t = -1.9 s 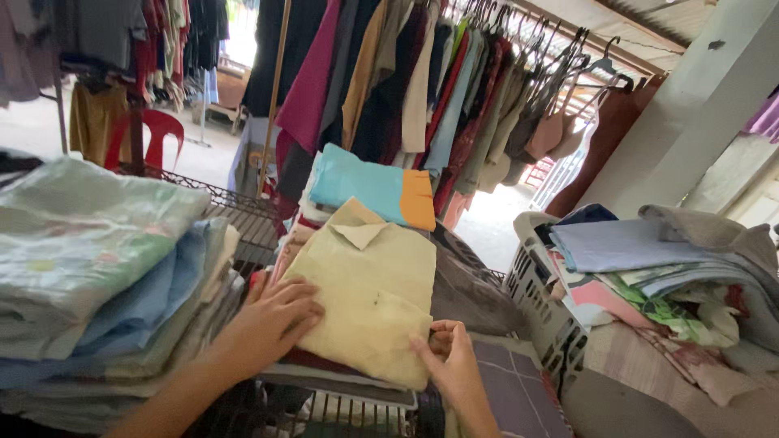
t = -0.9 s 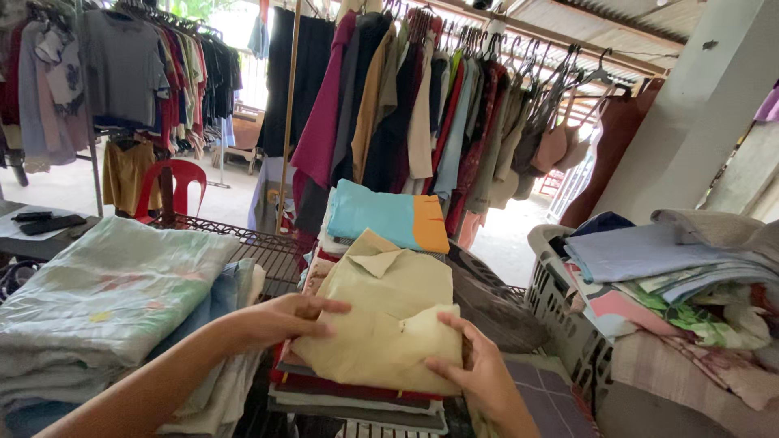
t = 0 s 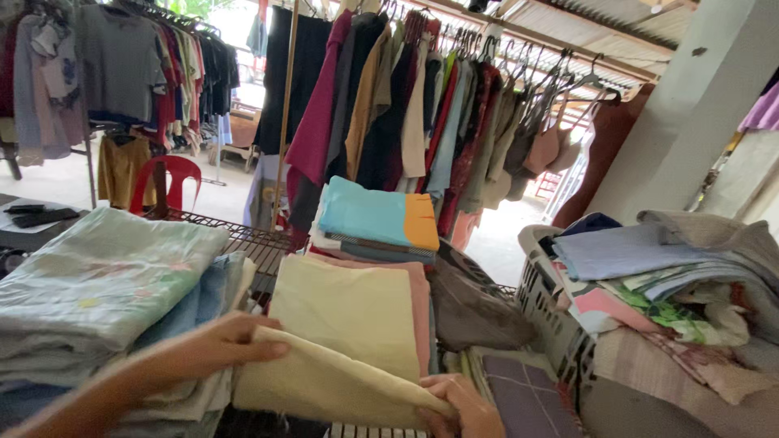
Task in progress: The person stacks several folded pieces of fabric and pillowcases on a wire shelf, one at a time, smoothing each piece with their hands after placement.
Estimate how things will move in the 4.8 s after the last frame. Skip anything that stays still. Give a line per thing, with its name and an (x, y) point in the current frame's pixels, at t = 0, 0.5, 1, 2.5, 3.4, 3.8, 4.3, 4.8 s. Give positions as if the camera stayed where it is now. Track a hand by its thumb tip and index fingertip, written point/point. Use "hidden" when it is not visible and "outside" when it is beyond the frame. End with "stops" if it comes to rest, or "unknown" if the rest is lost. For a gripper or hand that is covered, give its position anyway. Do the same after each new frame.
pale yellow pillowcase: (341, 341) (345, 292) (348, 297) (369, 329) stops
purple checked pillowcase: (529, 399) (529, 399) (529, 399) (541, 400) (515, 319) (397, 252) (373, 300) (368, 294)
left hand: (283, 343)/(287, 343) (302, 243)/(286, 239) (313, 241)/(300, 238) outside/(538, 428) (466, 248)/(459, 224) (349, 261)/(360, 245) (346, 314)/(349, 270) (338, 284)/(340, 270)
right hand: (424, 384)/(430, 382) (398, 243)/(411, 241) (399, 247)/(417, 246) (579, 436)/(583, 436) (572, 218)/(568, 206) (446, 280)/(442, 265) (413, 315)/(434, 300) (421, 308)/(430, 307)

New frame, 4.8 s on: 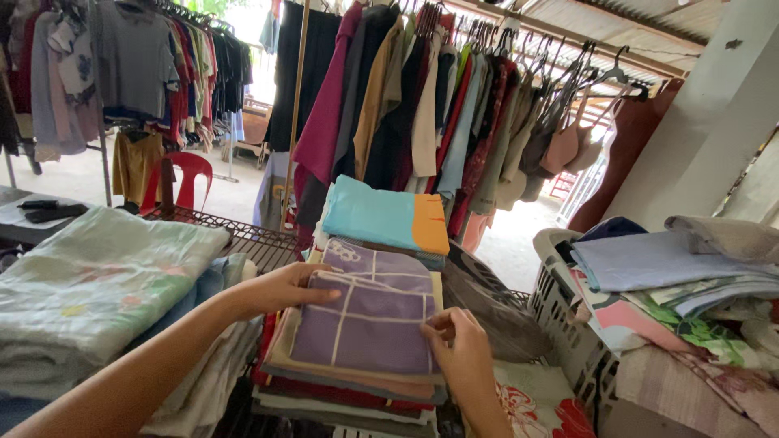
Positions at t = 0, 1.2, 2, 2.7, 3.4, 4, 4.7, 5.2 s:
purple checked pillowcase: (368, 310) (370, 305) (401, 187) (368, 305) (369, 323) stops
red flower print pillowcase: (542, 404) (542, 404) (542, 404) (542, 404) (542, 404) (554, 417) (552, 415) (567, 385)
left hand: (335, 297)/(339, 280) (332, 323)/(341, 307) (369, 114)/(372, 108) (321, 322)/(332, 299) (345, 323)/(349, 297) outside (551, 395)/(555, 417) (540, 310)/(568, 322)
right hand: (427, 325)/(437, 323) (411, 320)/(414, 300) (471, 122)/(479, 91) (420, 318)/(433, 297) (391, 318)/(407, 291) outside (576, 425)/(568, 419) (618, 341)/(602, 324)

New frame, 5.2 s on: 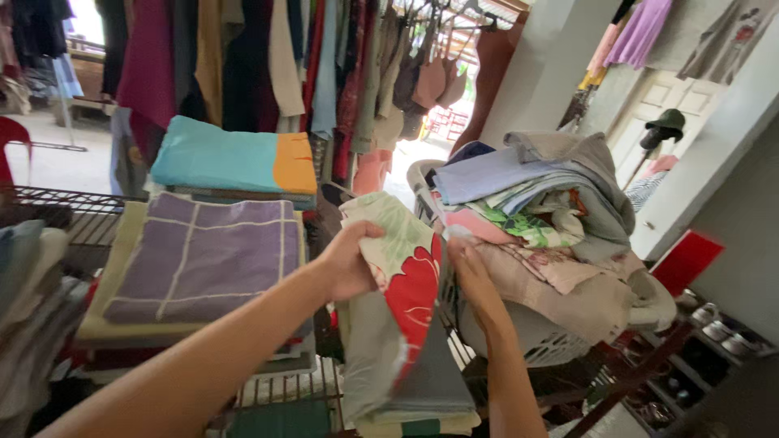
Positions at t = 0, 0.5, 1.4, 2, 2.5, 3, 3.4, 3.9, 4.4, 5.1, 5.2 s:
red flower print pillowcase: (392, 286) (358, 268) (221, 242) (235, 115) (147, 70) (208, 265) (258, 244) (252, 242) (215, 289) (226, 267) (233, 266)
left hand: (383, 230)/(409, 237) (320, 165)/(351, 168) (105, 98)/(141, 88) outside outside/(6, 121) (99, 253)/(113, 250) (198, 192)/(196, 199) (202, 225)/(176, 201) (142, 260)/(133, 237) (158, 188)/(156, 188) (170, 195)/(165, 195)
right hand: (456, 248)/(450, 239) (440, 249)/(397, 250) (357, 128)/(354, 102) outside (374, 80)/(371, 93) (346, 281)/(355, 288) (317, 225)/(342, 222) (326, 209)/(345, 208) (303, 225)/(319, 225) (318, 220)/(334, 221) (316, 220)/(333, 223)

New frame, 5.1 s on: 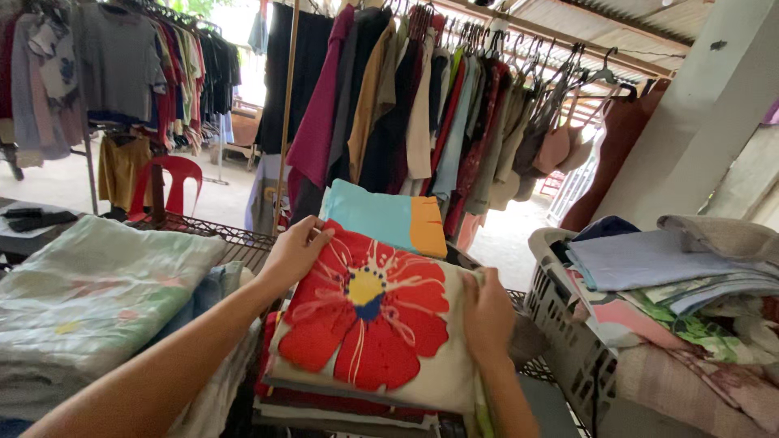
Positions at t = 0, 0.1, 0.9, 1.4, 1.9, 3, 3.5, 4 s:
pale yellow pillowcase: (299, 343) (299, 343) (299, 343) (299, 343) (299, 343) (299, 343) (377, 394) (375, 212)
purple checked pillowcase: (369, 332) (369, 332) (369, 332) (369, 332) hidden hidden (376, 387) hidden
red flower print pillowcase: (375, 314) (375, 311) (360, 291) (368, 304) (368, 304) (368, 304) (378, 302) (383, 168)
left hand: (330, 236)/(325, 234) (334, 241)/(326, 239) (325, 250)/(307, 218) (361, 264)/(352, 258) (365, 262)/(361, 247) (333, 384)/(354, 329) (326, 366)/(350, 320) (337, 181)/(334, 176)
right hand: (463, 279)/(474, 281) (455, 277)/(468, 280) (417, 252)/(437, 234) (376, 265)/(387, 256) (378, 268)/(392, 251) (360, 361)/(361, 318) (388, 381)/(381, 318) (427, 200)/(416, 179)

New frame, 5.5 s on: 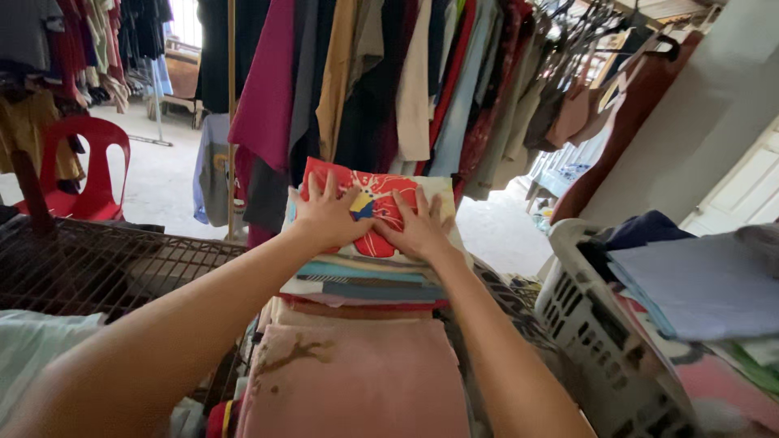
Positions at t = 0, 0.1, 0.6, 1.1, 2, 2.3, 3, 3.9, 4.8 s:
plain grey-blue pillowcase: outside outside outside outside outside outside outside outside (457, 426)
left hand: (372, 221)/(355, 187) (372, 222)/(352, 190) (364, 227)/(346, 200) (405, 251)/(404, 234) outside outside outside outside/(583, 429) outside
right hand: (376, 226)/(395, 193) (370, 226)/(391, 196) (367, 224)/(387, 198) (417, 266)/(430, 225) outside outside outside outside outside/(624, 424)

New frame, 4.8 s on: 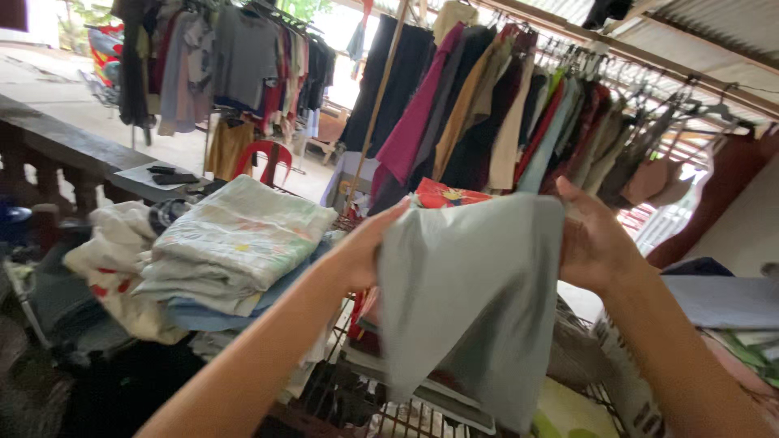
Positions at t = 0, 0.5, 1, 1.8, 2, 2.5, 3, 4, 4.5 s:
plain grey-blue pillowcase: (472, 292) (443, 265) (501, 158) (452, 312) (444, 314) (449, 317) (447, 327) (429, 299) (428, 295)
left hand: (401, 199)/(431, 217) (413, 120)/(415, 136) (417, 167)/(419, 148) (393, 315)/(403, 283) (376, 356)/(399, 302) (358, 356)/(378, 328) (362, 369)/(377, 337) (399, 246)/(388, 233) (422, 246)/(419, 226)
right hand: (561, 185)/(523, 211) (558, 157)/(537, 177) (559, 196)/(568, 177) (503, 365)/(507, 334) (493, 396)/(502, 365) (494, 423)/(501, 388) outside/(505, 406) (492, 276)/(503, 278) (469, 258)/(483, 245)

